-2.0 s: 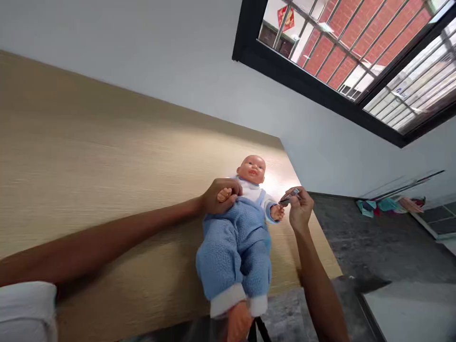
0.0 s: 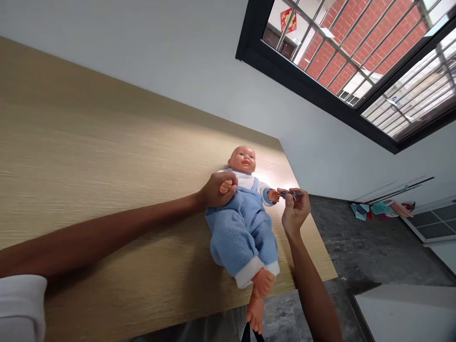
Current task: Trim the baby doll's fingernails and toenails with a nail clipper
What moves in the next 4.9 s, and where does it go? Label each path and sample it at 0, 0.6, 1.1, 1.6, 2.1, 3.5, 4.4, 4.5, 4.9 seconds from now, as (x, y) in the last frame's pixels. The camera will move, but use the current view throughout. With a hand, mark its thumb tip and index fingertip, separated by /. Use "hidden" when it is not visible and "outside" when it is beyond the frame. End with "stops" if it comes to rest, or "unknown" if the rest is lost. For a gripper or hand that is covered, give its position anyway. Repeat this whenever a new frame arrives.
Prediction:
baby doll in blue overalls: (242, 213) (242, 215) (242, 214) (243, 214) (260, 222) (244, 216) stops
metal nail clipper: (290, 193) (287, 195) (281, 194) (292, 192) (305, 191) (293, 193) (286, 197) (287, 197) (296, 197)
left hand: (236, 187)/(234, 189) (235, 190)/(233, 191) (235, 190)/(234, 191) (237, 190)/(233, 191) (275, 219)/(279, 215) (280, 199)/(271, 194) (273, 198)/(272, 195) (274, 198)/(273, 195) (277, 199)/(272, 194)
right hand: (287, 193)/(290, 193) (282, 192)/(285, 193) (286, 185)/(281, 192) (301, 185)/(290, 187) (296, 185)/(296, 197) (286, 194)/(295, 187) (278, 198)/(282, 192) (279, 198)/(283, 192) (285, 196)/(299, 190)

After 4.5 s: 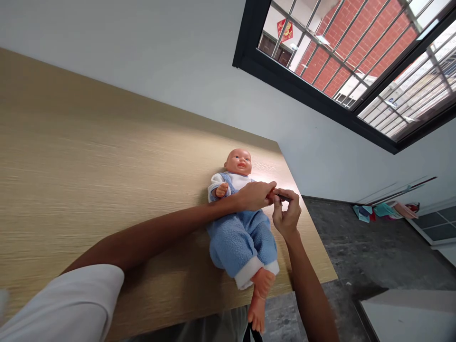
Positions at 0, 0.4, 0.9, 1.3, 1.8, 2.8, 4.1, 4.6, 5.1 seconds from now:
metal nail clipper: (283, 198) (292, 198) (280, 200) (279, 200) (289, 200) (287, 197) (286, 193) (287, 190) (284, 188)
left hand: (271, 199)/(270, 196) (274, 200)/(269, 195) (269, 199)/(270, 196) (267, 199)/(270, 195) (274, 199)/(270, 194) (274, 201)/(270, 196) (281, 200)/(277, 196) (281, 195)/(277, 195) (278, 195)/(275, 192)
right hand: (275, 198)/(279, 192) (281, 196)/(294, 191) (270, 201)/(272, 194) (269, 201)/(272, 193) (279, 199)/(289, 192) (283, 193)/(287, 189) (290, 191)/(292, 183) (291, 190)/(294, 183) (289, 189)/(285, 184)

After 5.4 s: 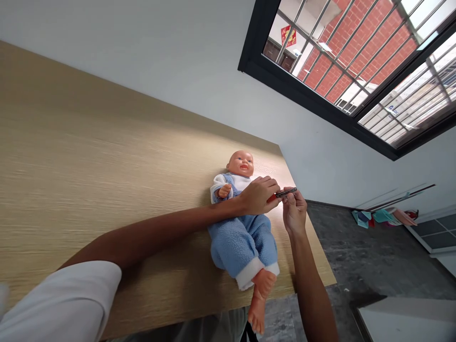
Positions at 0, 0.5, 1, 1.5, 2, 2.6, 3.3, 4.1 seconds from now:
right hand: (288, 193)/(285, 191) (291, 193)/(288, 183) (287, 194)/(287, 188) (289, 194)/(285, 184) (287, 195)/(288, 184) (291, 191)/(292, 184) (287, 193)/(286, 181) (287, 193)/(285, 180)

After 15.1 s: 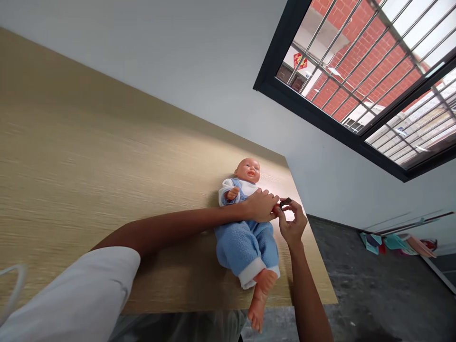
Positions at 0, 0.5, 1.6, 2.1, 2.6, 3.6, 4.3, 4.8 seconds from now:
baby doll in blue overalls: (247, 227) (247, 227) (247, 227) (242, 227) (242, 227) (247, 208) (240, 197) hidden
metal nail clipper: (284, 202) (285, 204) (288, 204) (287, 204) (256, 175) (243, 194) hidden hidden
right hand: (280, 208)/(285, 201) (278, 209)/(286, 203) (285, 207)/(294, 200) (279, 209)/(293, 202) (253, 182)/(264, 174) (243, 198)/(244, 195) unknown

